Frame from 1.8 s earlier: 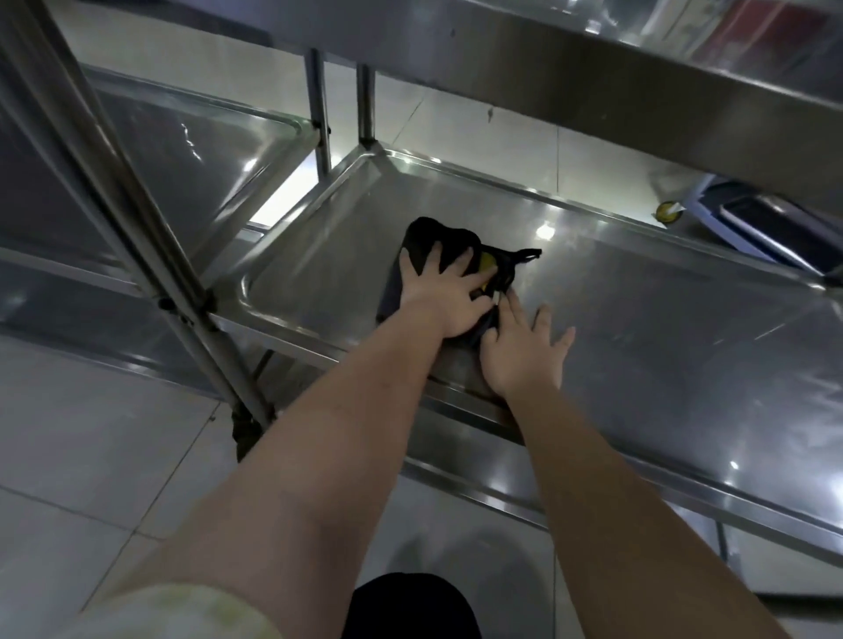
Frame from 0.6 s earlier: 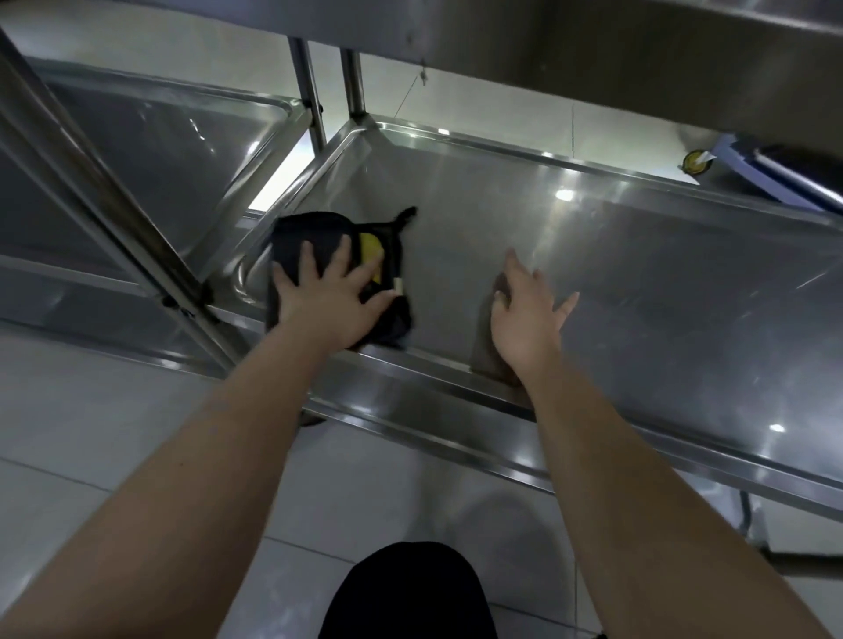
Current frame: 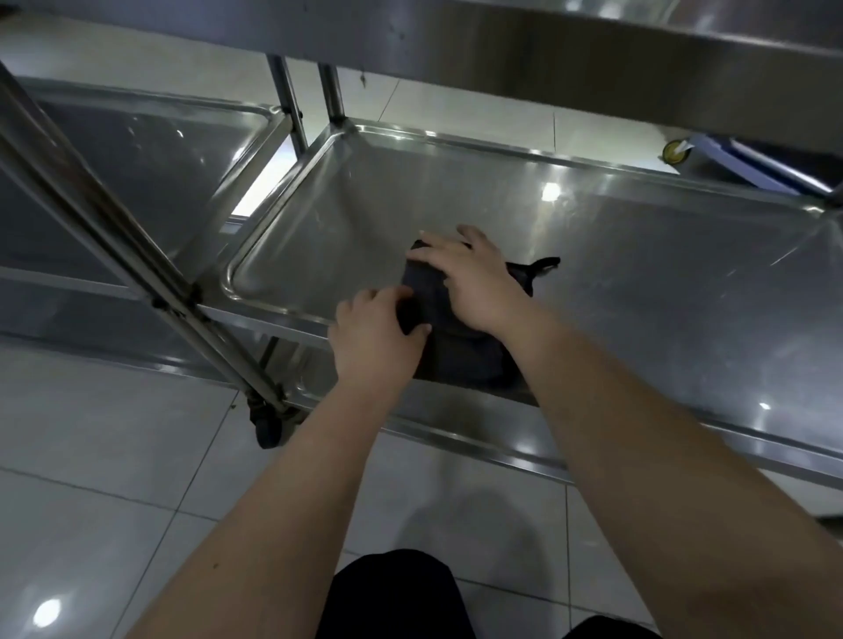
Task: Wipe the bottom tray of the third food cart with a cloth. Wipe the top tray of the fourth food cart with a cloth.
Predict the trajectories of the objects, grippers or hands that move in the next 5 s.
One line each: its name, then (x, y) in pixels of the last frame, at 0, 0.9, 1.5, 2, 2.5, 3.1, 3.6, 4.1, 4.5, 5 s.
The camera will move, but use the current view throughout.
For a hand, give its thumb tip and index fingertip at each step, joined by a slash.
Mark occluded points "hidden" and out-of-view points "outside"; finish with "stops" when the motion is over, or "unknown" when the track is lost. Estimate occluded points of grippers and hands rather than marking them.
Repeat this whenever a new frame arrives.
dark grey and yellow cloth: (461, 316) (600, 294) (754, 602) (701, 516) (684, 463) (654, 428) (698, 422) (707, 434) (626, 438) (628, 434)
left hand: (422, 321)/(406, 290) (563, 261)/(562, 242) (719, 568)/(723, 550) (673, 495)/(673, 493) (596, 440)/(599, 412) (586, 435)/(589, 404) (584, 434)/(590, 405) (585, 435)/(590, 406) (578, 429)/(579, 401) (527, 404)/(525, 374)
right hand: (456, 275)/(411, 245) (688, 279)/(681, 263) outside/(836, 587) (756, 482)/(745, 465) (645, 458)/(659, 443) (610, 419)/(628, 392) (651, 408)/(670, 387) (674, 425)/(685, 401) (591, 435)/(600, 406) (591, 430)/(598, 402)

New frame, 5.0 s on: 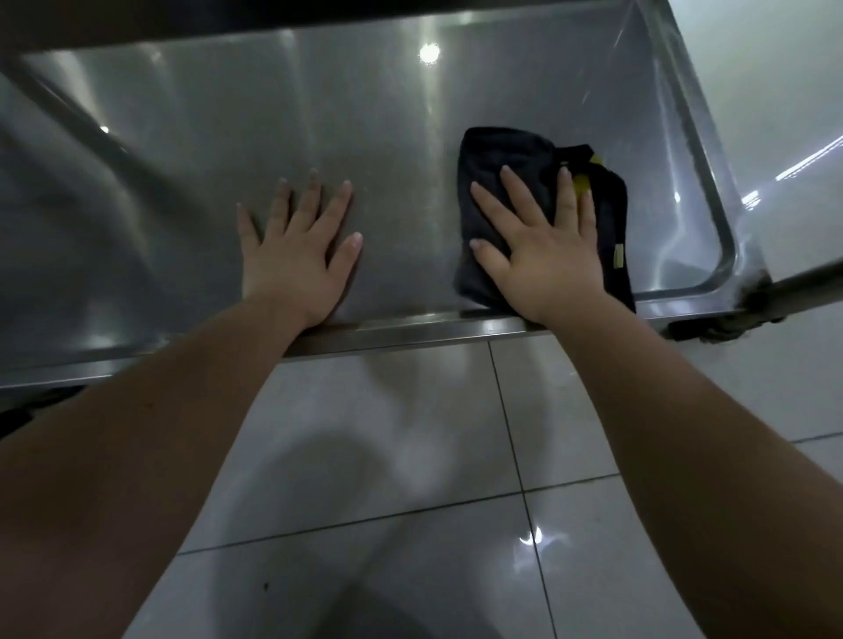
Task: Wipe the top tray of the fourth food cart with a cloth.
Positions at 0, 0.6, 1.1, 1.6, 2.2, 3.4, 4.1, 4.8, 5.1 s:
dark grey and yellow cloth: (543, 217) (570, 147) (438, 245) (590, 224) (405, 256) (265, 206) (245, 275) (164, 271) (139, 273)
left hand: (355, 232)/(344, 182) (332, 224)/(307, 177) (329, 224)/(307, 177) (336, 227)/(313, 180) (189, 269)/(177, 217) (178, 268)/(169, 217) (142, 256)/(154, 216) (243, 273)/(220, 219) (221, 258)/(195, 211)
right hand: (478, 235)/(482, 180) (515, 167)/(520, 123) (364, 281)/(367, 219) (512, 261)/(538, 192) (339, 296)/(354, 224) (204, 244)/(213, 190) (174, 325)/(185, 260) (330, 271)/(339, 221) (334, 270)/(341, 222)

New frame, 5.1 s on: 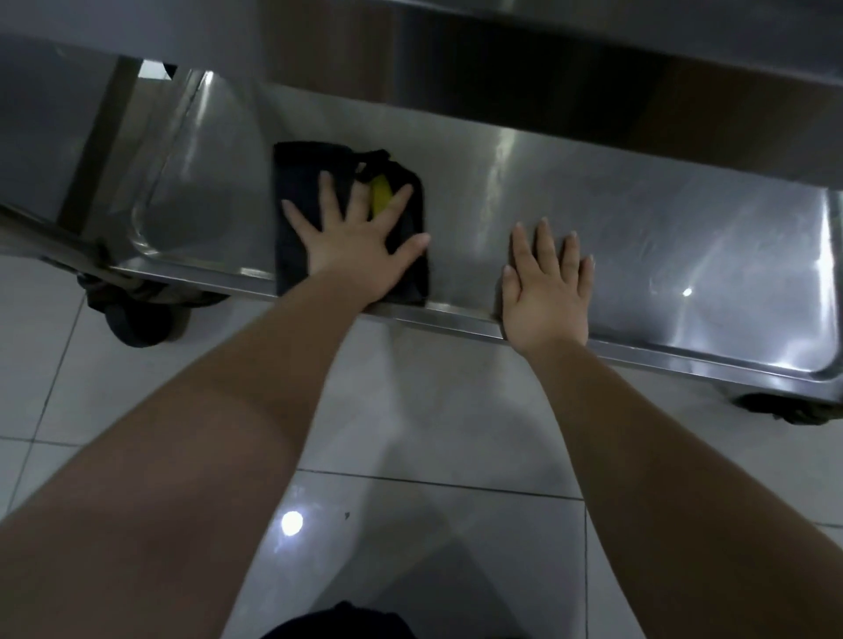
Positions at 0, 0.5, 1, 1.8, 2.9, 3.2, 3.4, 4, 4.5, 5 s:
dark grey and yellow cloth: (350, 221) (360, 231) (337, 227) (224, 209) (384, 169) (389, 149) (268, 132) (351, 202) (300, 228) (448, 265)
left hand: (427, 230)/(406, 182) (425, 248)/(414, 198) (398, 247)/(391, 196) (291, 219)/(276, 173) (447, 188)/(455, 149) (444, 173)/(451, 135) (324, 140)/(314, 102) (407, 216)/(407, 172) (365, 234)/(353, 188) (530, 298)/(511, 232)
right hand: (510, 266)/(522, 226) (500, 268)/(522, 226) (438, 255)/(447, 212) (398, 246)/(404, 201) (432, 222)/(456, 180) (431, 221)/(459, 176) (428, 220)/(451, 175) (431, 221)/(449, 179) (435, 223)/(450, 181) (633, 310)/(642, 264)

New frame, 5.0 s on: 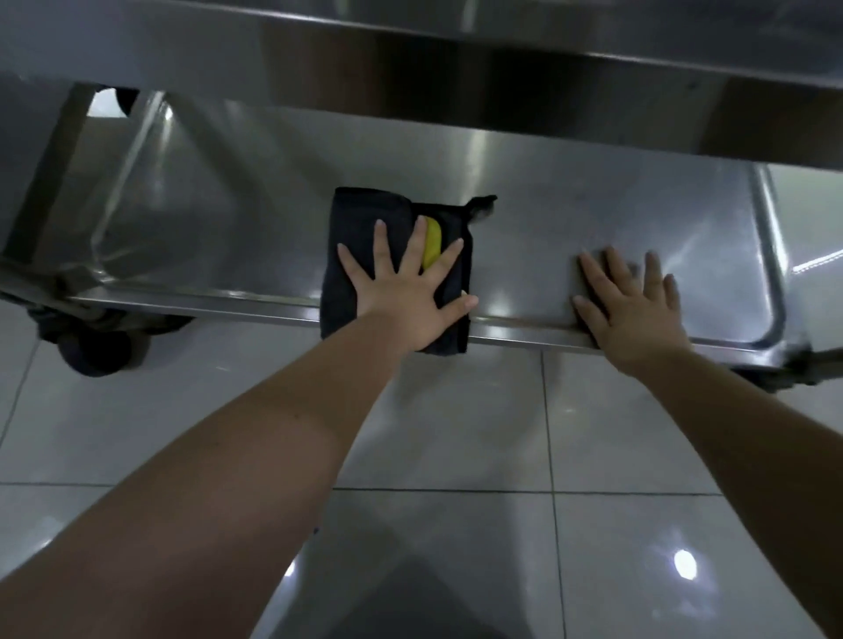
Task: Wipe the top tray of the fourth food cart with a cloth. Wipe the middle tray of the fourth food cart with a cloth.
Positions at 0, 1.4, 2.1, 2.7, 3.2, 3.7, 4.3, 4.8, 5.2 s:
dark grey and yellow cloth: (396, 267) (745, 287) (708, 323) (492, 313) hidden hidden hidden hidden hidden
left hand: (476, 292)/(455, 232) (723, 300)/(742, 274) (664, 302)/(652, 288) (408, 272)/(399, 256) unknown
right hand: (578, 297)/(583, 254) (767, 279)/(778, 245) (723, 311)/(713, 268) (649, 361)/(582, 305) unknown

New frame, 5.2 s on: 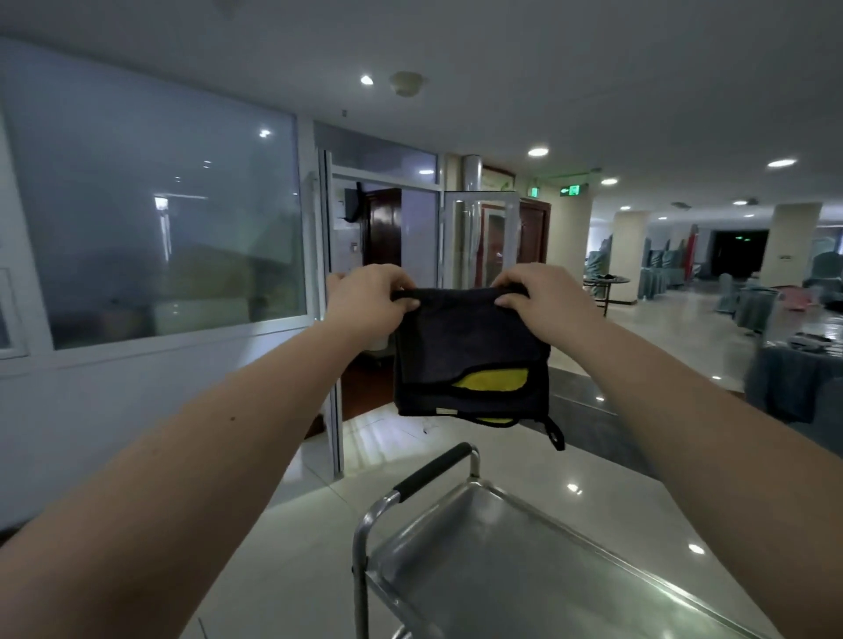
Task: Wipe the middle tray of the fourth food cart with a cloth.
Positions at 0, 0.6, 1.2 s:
dark grey and yellow cloth: (470, 353) (406, 384) (420, 460)
left hand: (417, 293)/(414, 289) (386, 357)/(389, 355) (414, 432)/(420, 424)
right hand: (495, 298)/(490, 292) (430, 371)/(429, 367) (445, 445)/(451, 439)

